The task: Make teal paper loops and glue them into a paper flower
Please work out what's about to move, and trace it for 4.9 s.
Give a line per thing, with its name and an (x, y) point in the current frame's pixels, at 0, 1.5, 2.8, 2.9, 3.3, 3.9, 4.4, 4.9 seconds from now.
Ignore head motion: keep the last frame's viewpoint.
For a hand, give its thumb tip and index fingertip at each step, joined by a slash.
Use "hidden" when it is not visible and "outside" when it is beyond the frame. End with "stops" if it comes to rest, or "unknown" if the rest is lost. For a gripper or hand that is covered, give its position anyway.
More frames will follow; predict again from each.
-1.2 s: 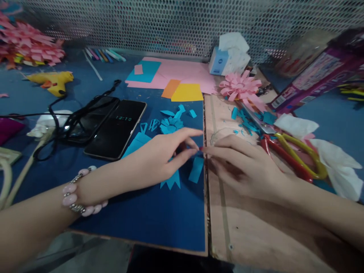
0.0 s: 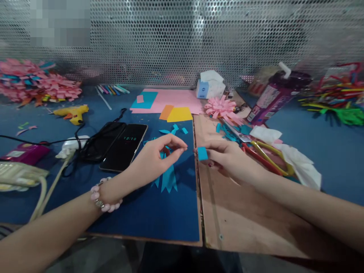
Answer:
small teal paper strip: (202, 154) (204, 151) (204, 151) (204, 150) (204, 153) (211, 142) (208, 148) (210, 146)
left hand: (183, 150)/(187, 148) (193, 172)/(199, 173) (191, 158)/(194, 148) (194, 159)/(196, 155) (203, 168)/(203, 167) (185, 152)/(184, 156) (199, 164)/(197, 152) (190, 148)/(189, 151)
right hand: (201, 152)/(195, 152) (204, 149)/(199, 150) (206, 149)/(198, 149) (206, 149)/(198, 148) (207, 148)/(200, 146) (213, 140)/(206, 141) (211, 145)/(204, 143) (213, 144)/(205, 142)

